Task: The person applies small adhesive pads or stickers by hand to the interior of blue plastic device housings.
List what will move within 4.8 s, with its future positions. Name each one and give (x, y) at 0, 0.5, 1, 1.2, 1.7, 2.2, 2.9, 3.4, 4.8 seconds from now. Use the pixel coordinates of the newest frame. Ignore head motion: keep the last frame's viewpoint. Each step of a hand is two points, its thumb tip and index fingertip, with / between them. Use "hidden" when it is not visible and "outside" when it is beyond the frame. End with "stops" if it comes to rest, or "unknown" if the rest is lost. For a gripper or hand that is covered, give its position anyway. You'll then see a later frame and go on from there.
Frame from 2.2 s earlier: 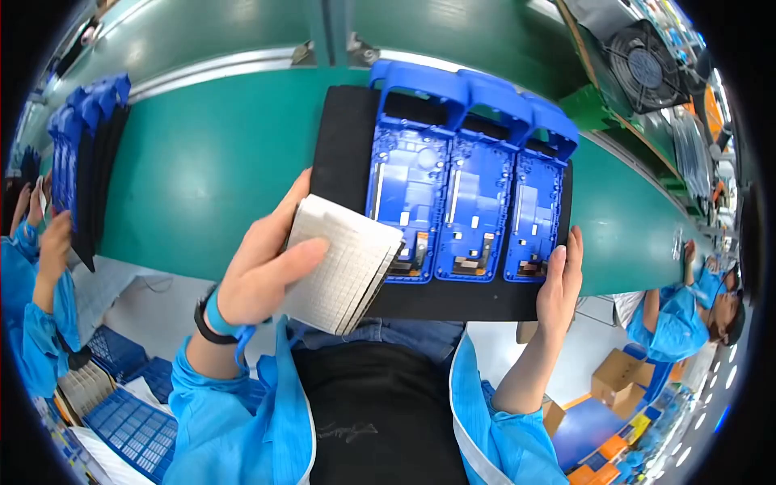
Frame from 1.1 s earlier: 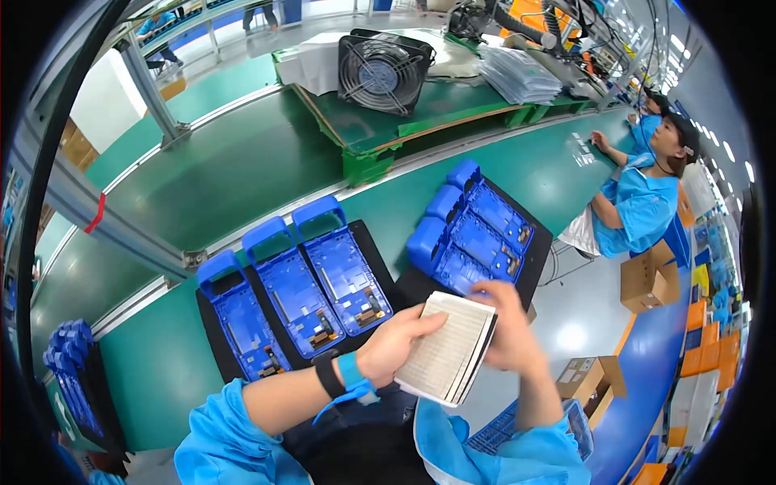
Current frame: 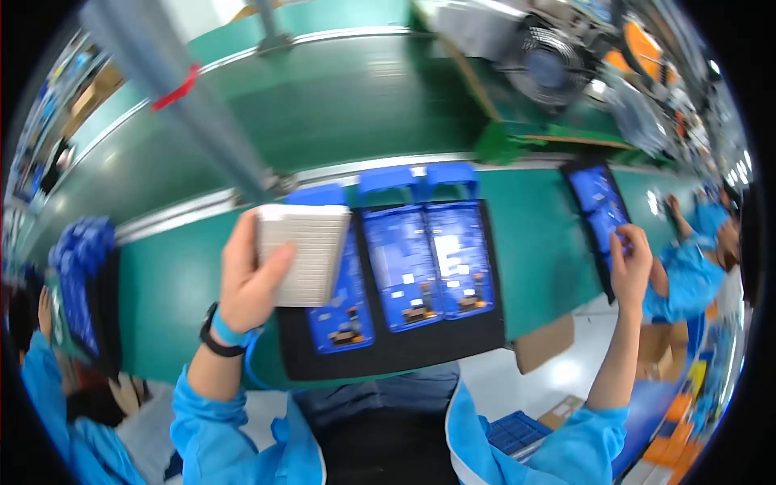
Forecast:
stack of silver adhesive pad sheets: (301, 255) (328, 303) (330, 306) (297, 271) (264, 233) (255, 254) (256, 252) (258, 250) (263, 252)
left hand: (289, 247)/(286, 211) (330, 306)/(328, 264) (332, 314)/(332, 273) (289, 262)/(289, 235) (238, 209)/(234, 183) (225, 227)/(231, 209) (222, 227)/(232, 214) (222, 224)/(233, 215) (230, 227)/(235, 215)
right hand: (616, 236)/(620, 234) (363, 276)/(362, 272) (363, 285)/(359, 286) (358, 313)/(358, 309) (347, 309)/(343, 308) (350, 307)/(342, 306) (358, 306)/(347, 303) (367, 308)/(357, 308) (378, 308)/(365, 307)

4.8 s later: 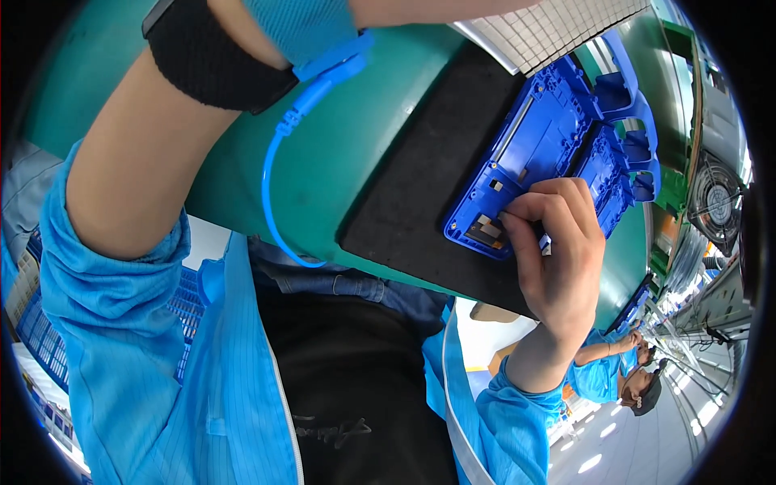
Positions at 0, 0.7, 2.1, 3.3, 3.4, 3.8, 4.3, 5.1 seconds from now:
stack of silver adhesive pad sheets: (552, 27) (595, 106) (547, 87) (519, 93) (513, 94) (513, 97) (510, 93) (585, 124)
left hand: outside (602, 128)/(625, 59) (618, 25)/outside (634, 39)/(601, 1) (630, 35)/outside (635, 43)/(602, 6) (648, 48)/(609, 5) (604, 136)/(605, 69)
right hand: (522, 218)/(522, 209) (645, 121)/(668, 127) unknown

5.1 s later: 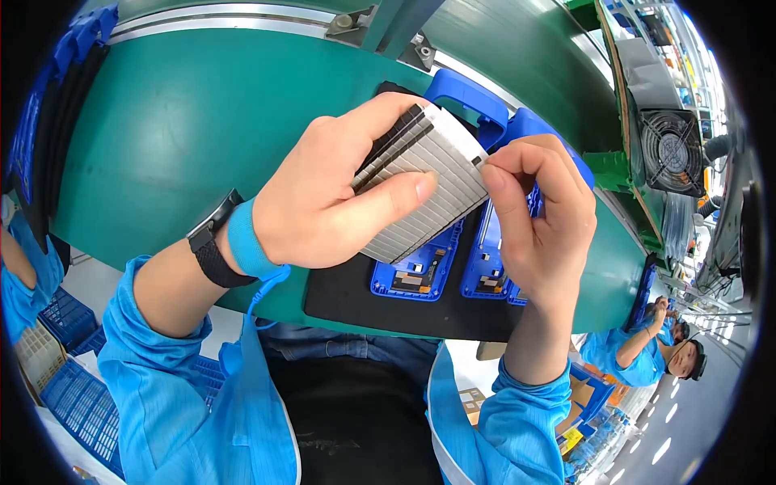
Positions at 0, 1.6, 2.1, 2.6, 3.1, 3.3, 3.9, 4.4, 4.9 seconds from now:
stack of silver adhesive pad sheets: (422, 182) (386, 161) (386, 164) (385, 162) (373, 156) (367, 153) (353, 149) (305, 134) (329, 266)
left hand: (432, 186)/(437, 125) (413, 106)/(408, 67) (420, 106)/(411, 67) (423, 94)/(418, 47) (387, 98)/(384, 62) (369, 95)/(367, 59) (326, 92)/(327, 55) (279, 91)/(297, 76) (324, 236)/(344, 191)
right hand: (486, 171)/(498, 163) (535, 268)/(536, 266) (536, 271)/(540, 267) (542, 277)/(544, 274) (540, 284)/(542, 281) (541, 284)/(543, 281) (541, 286)/(544, 281) (551, 297)/(561, 281) (516, 344)/(525, 335)

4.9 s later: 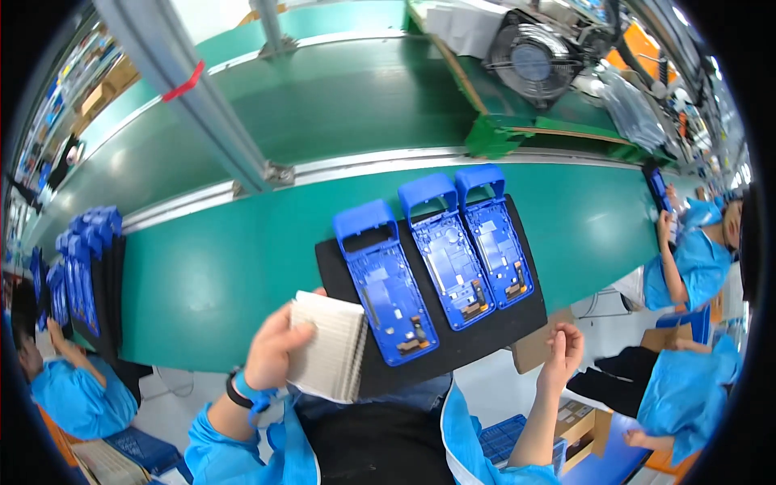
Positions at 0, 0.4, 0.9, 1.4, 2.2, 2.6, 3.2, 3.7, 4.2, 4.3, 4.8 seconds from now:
stack of silver adhesive pad sheets: (327, 347) (373, 430) (209, 331) (182, 352) (356, 333) (352, 338) (364, 348) (399, 362) (419, 317) stops
black foam tray with three blue housings: (434, 281) (481, 280) (585, 249) (604, 207) stops
left hand: (309, 326)/(319, 294) (372, 419)/(395, 409) (191, 321)/(196, 303) (161, 348)/(164, 334) (362, 354)/(342, 297) (369, 347)/(340, 286) (383, 356)/(375, 307) (400, 364)/(406, 329) (167, 356)/(143, 355) (136, 374)/(122, 383) (101, 364)/(106, 357)
right hand: (549, 338)/(556, 325) (446, 345)/(435, 339) (600, 319)/(593, 314) (591, 288)/(600, 291) (380, 343)/(385, 317) (370, 334)/(371, 322) (373, 349)/(364, 341) (400, 356)/(387, 341) (399, 332)/(399, 299) (405, 327)/(397, 299) (406, 328)/(396, 302)

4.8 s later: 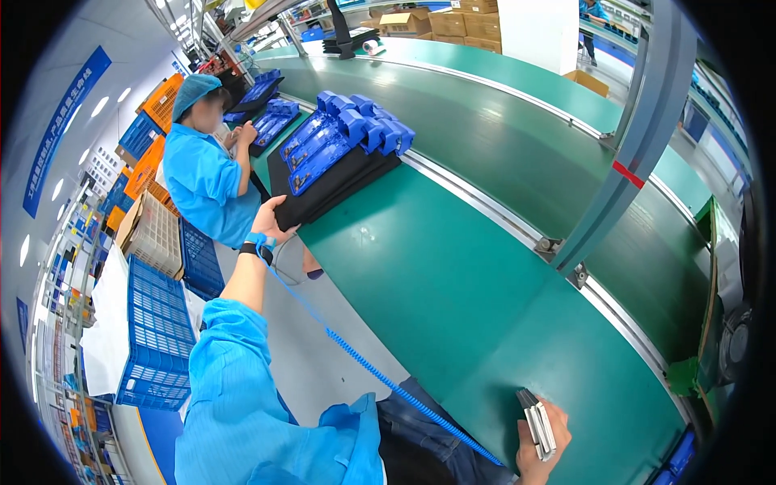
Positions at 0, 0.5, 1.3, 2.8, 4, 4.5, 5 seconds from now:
stack of silver adhesive pad sheets: (537, 424) (542, 424) (548, 416) (524, 392) hidden hidden hidden
stack of black trays with blue housings: (337, 158) (335, 154) (340, 163) (428, 312) (546, 394) stops
left hand: (284, 196)/(292, 197) (276, 188)/(290, 189) (318, 213)/(327, 211) (278, 263)/(298, 261) (457, 403)/(469, 354) (472, 409)/(482, 346) (497, 406)/(500, 335)
right hand: (521, 422)/(538, 401) (528, 417)/(541, 406) (525, 418)/(538, 405) (538, 394)/(523, 376) (626, 475)/(631, 458) (644, 482)/(654, 455) (635, 481)/(644, 457)

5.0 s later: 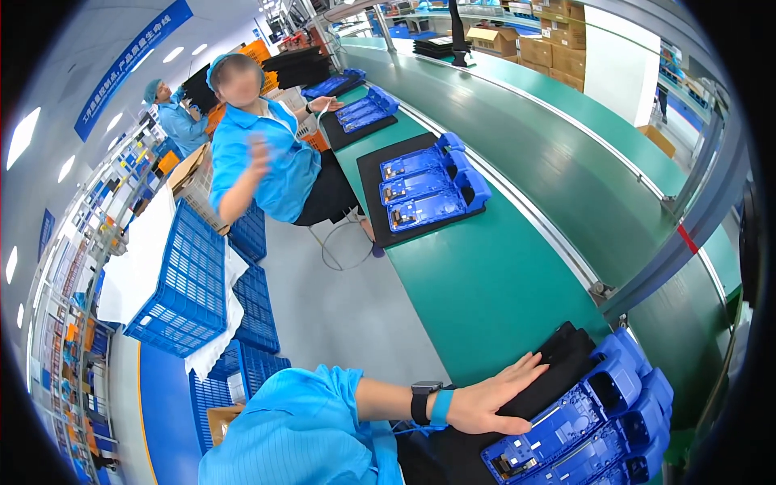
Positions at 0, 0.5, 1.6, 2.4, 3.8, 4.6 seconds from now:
stack of silver adhesive pad sheets: hidden hidden hidden (566, 461) (562, 311) (579, 303)
left hand: (523, 429)/(541, 363) (526, 399)/(537, 342) (530, 397)/(555, 345) (564, 467)/(591, 437) (566, 308)/(572, 276) (594, 291)/(596, 264)

